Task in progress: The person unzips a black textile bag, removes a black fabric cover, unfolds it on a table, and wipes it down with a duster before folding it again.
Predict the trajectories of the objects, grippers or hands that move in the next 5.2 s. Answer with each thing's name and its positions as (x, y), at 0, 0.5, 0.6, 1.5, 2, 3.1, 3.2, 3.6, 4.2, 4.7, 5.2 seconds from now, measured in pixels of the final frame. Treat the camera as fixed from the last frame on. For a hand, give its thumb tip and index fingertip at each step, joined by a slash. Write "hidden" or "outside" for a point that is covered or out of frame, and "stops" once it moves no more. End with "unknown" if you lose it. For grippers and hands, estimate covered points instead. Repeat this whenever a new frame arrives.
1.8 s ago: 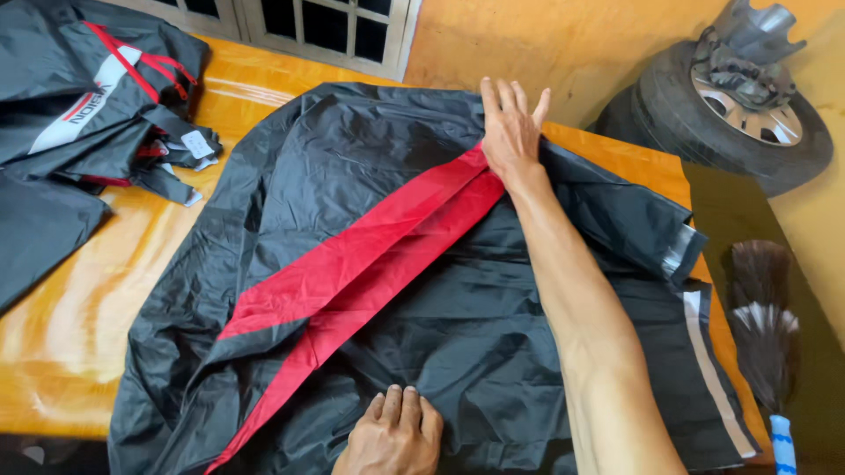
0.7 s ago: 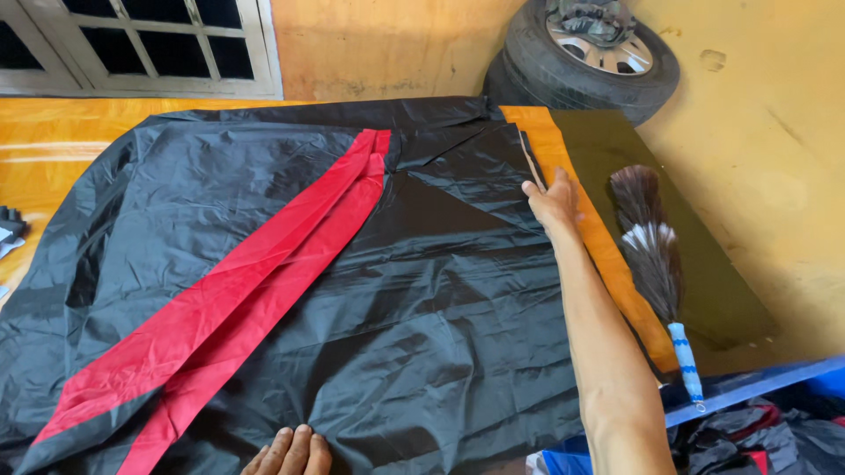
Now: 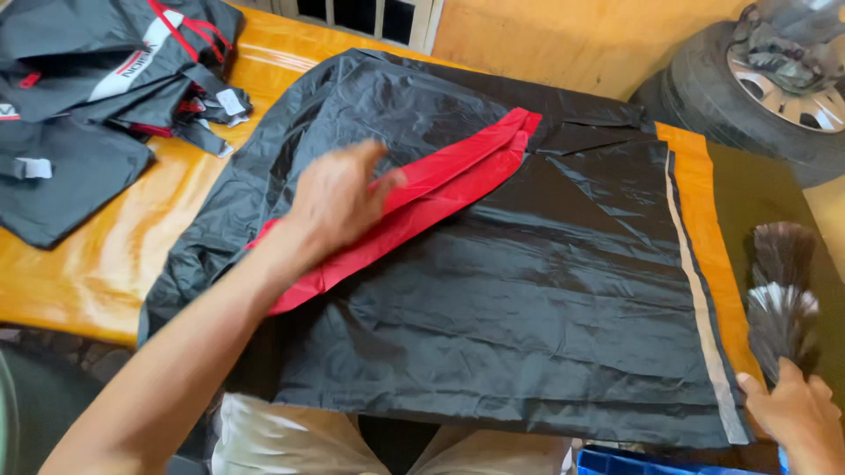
black fabric cover with red stripe: (442, 251) (456, 243) (450, 243) (451, 230) (444, 224) (412, 235) (412, 235) (419, 228) (427, 225) (431, 210) (472, 204)
feather duster with blue handle: (783, 314) (771, 313) (770, 313) (766, 312) (769, 311) (775, 308) (803, 312) (488, 160) (491, 133) (436, 171) (422, 254)
left hand: (402, 190)/(378, 183) (358, 132)/(325, 116) (356, 110)/(324, 104) (353, 58)/(340, 54) (338, 56)/(315, 53) (409, 302)/(351, 192) (393, 301)/(329, 187) (399, 288)/(342, 199) (401, 283)/(344, 221) (392, 288)/(341, 215) (397, 279)/(341, 212)
right hand: (746, 376)/(793, 368) (762, 412)/(786, 378) (758, 414)/(786, 375) (763, 414)/(784, 393) (761, 413)/(783, 392) (775, 413)/(802, 381) (802, 411)/(824, 386) (528, 316)/(538, 274) (529, 243)/(520, 211) (513, 287)/(498, 246) (498, 414)/(488, 349)

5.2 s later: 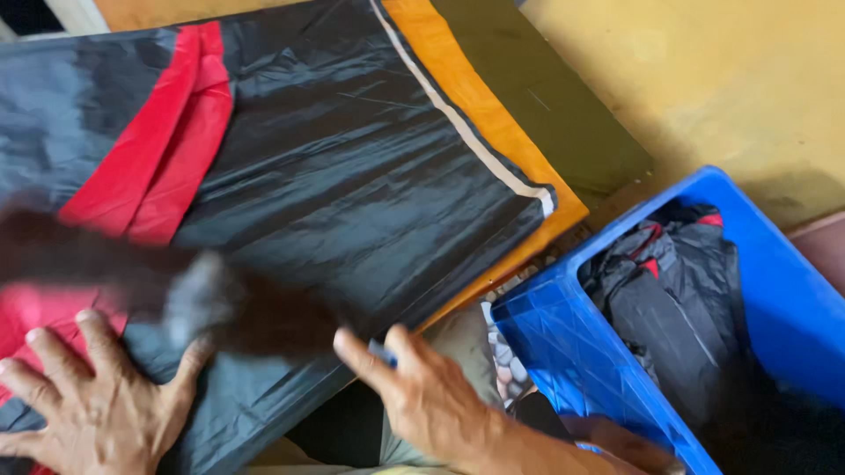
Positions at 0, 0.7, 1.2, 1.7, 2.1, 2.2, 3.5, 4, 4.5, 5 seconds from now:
black fabric cover with red stripe: (238, 205) (226, 221) (222, 234) (219, 240) (247, 263) (258, 250) (215, 276) (200, 254) (179, 251) (187, 235)
feather duster with blue handle: (211, 303) (402, 239) (445, 160) (217, 293) (254, 288) (219, 283) (429, 179) (44, 414) (34, 133) (318, 29)
left hand: (212, 339)/(83, 316) (218, 343)/(86, 322) (219, 347)/(88, 322) (197, 343)/(76, 334) (264, 228)/(164, 198) (315, 218)/(227, 175) (166, 314)/(57, 286) (136, 387)/(59, 401) (146, 383)/(3, 389) (148, 382)/(7, 390)
right hand: (399, 373)/(354, 330) (501, 349)/(476, 304) (492, 268)/(477, 223) (370, 318)/(340, 300) (385, 307)/(350, 290) (382, 305)/(350, 287) (560, 198)/(529, 162) (235, 309)/(190, 320) (215, 176)/(185, 150) (389, 119)/(376, 90)

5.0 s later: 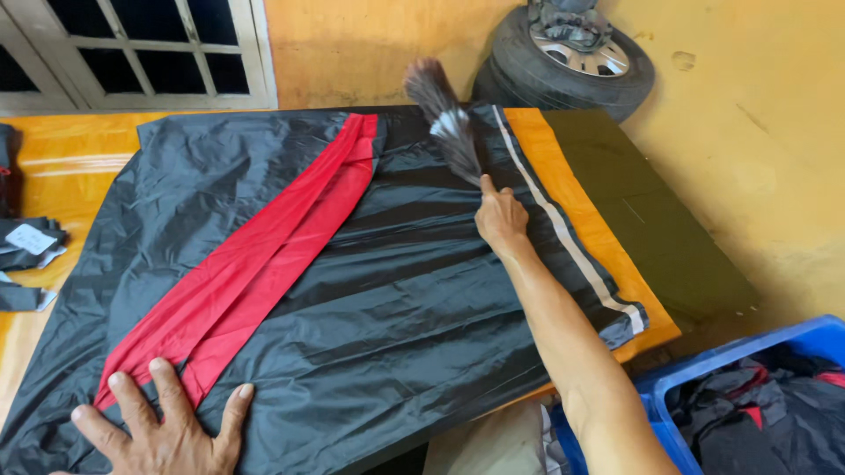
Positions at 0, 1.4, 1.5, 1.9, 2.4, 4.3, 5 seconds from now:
black fabric cover with red stripe: (317, 277) (342, 280) (344, 280) (345, 299) (355, 302) (351, 294) (351, 294)
feather duster with blue handle: (452, 131) (643, 344) (594, 270) (387, 462) (354, 316) (645, 224) (645, 224)
right hand: (494, 210)/(486, 183) outside/(650, 432) (623, 440)/(630, 384) outside/(504, 444) (485, 438)/(459, 398) (506, 333)/(513, 288) (512, 337)/(517, 294)

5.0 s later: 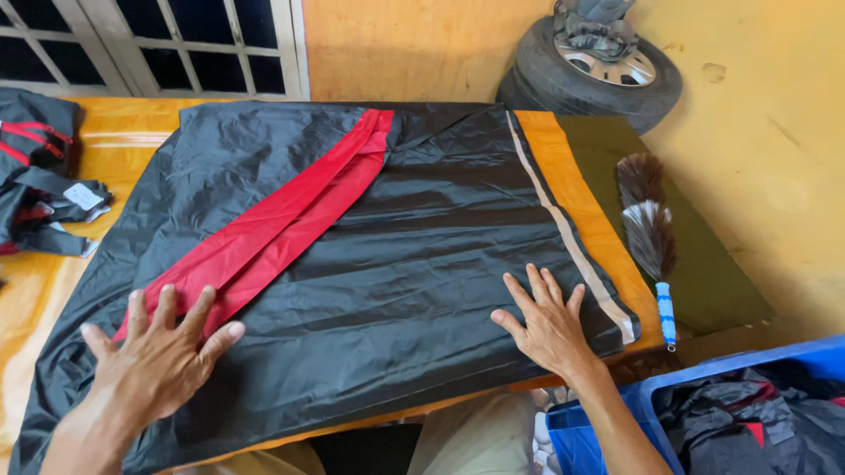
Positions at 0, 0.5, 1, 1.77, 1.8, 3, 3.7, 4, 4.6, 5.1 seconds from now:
black fabric cover with red stripe: (343, 270) (358, 254) (364, 249) (359, 241) (357, 241) (344, 244) (380, 217) (381, 217) (385, 214) (373, 224)
left hand: (235, 337)/(212, 295) (341, 131)/(337, 120) (336, 126)/(345, 127) (345, 124)/(351, 118) (344, 123)/(352, 117) (350, 111)/(355, 76) (345, 289)/(324, 238) (335, 297)/(318, 235) (331, 295)/(317, 232) (346, 290)/(323, 236)
right hand: (497, 323)/(507, 284) (469, 311)/(477, 272) (470, 320)/(480, 278) (480, 327)/(493, 284) (479, 327)/(493, 283) (420, 303)/(420, 256) (429, 282)/(443, 230) (629, 298)/(614, 299) (587, 336)/(617, 335) (593, 268)/(599, 259)

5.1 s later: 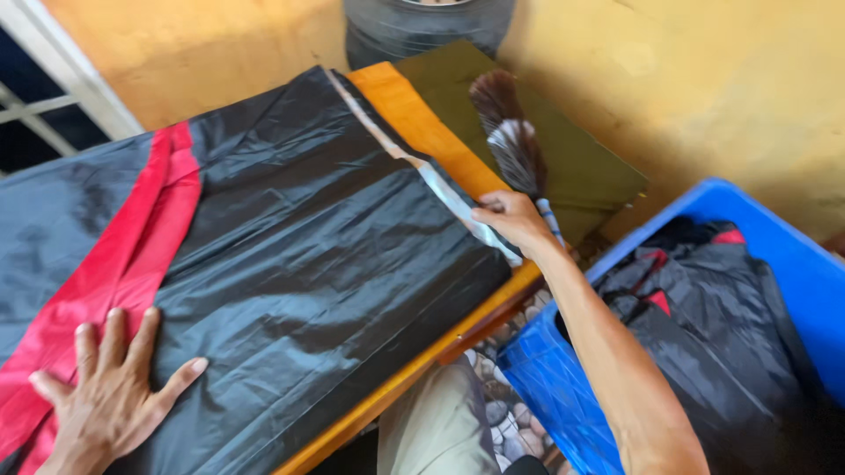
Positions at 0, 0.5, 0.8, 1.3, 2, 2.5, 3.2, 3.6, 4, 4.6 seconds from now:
black fabric cover with red stripe: (211, 277) (181, 302) (184, 282) (207, 283) (163, 305) (165, 315) (163, 322) (140, 352) (146, 382) (197, 376)
left hand: (201, 366)/(155, 314) (206, 371)/(160, 318) (212, 376)/(162, 321) (229, 386)/(154, 315) (214, 367)/(132, 316) (210, 368)/(129, 321) (211, 371)/(147, 322) (204, 372)/(149, 320) (210, 385)/(173, 345) (182, 440)/(157, 418)
right hand: (474, 221)/(480, 208) (427, 209)/(429, 182) (377, 111)/(367, 113) (341, 98)/(349, 87) (133, 178)/(126, 148) (150, 159)/(159, 160) (169, 168)/(155, 140) (132, 182)/(119, 163) (189, 398)/(208, 398) (246, 407)/(253, 406)

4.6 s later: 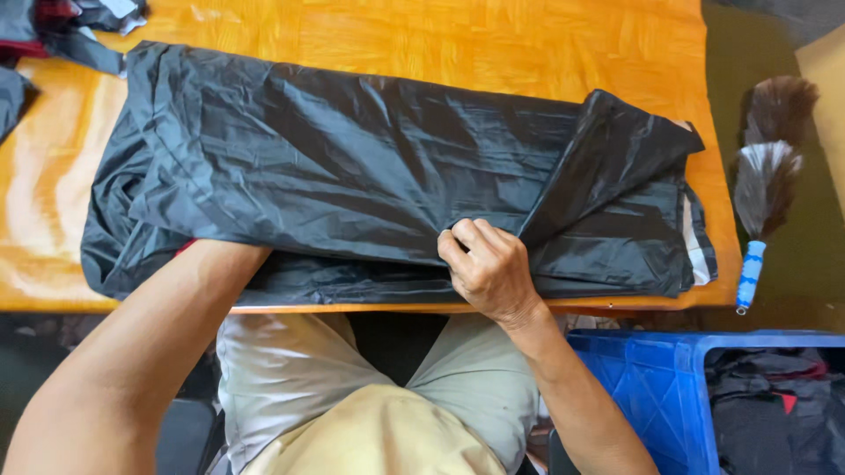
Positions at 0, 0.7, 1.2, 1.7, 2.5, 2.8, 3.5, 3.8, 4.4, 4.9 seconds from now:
black fabric cover with red stripe: (396, 191) (408, 179) (407, 178) (398, 179) (398, 172) (391, 169) (442, 180) (437, 185) (441, 189) (422, 186)
left hand: (341, 231)/(328, 201) (338, 222)/(316, 203) (408, 283)/(395, 263) (420, 277)/(397, 283) (393, 268)/(414, 249) (381, 283)/(406, 245) (377, 275)/(407, 241) (379, 267)/(408, 235) (412, 287)/(408, 244) (401, 277)/(406, 246)
right hand: (450, 248)/(448, 250) (441, 240)/(439, 235) (441, 238)/(438, 239) (434, 257)/(430, 268) (429, 259)/(432, 276) (416, 289)/(447, 267) (556, 319)/(576, 272) (560, 299)/(575, 272) (656, 269)/(644, 254) (655, 292)/(634, 266)

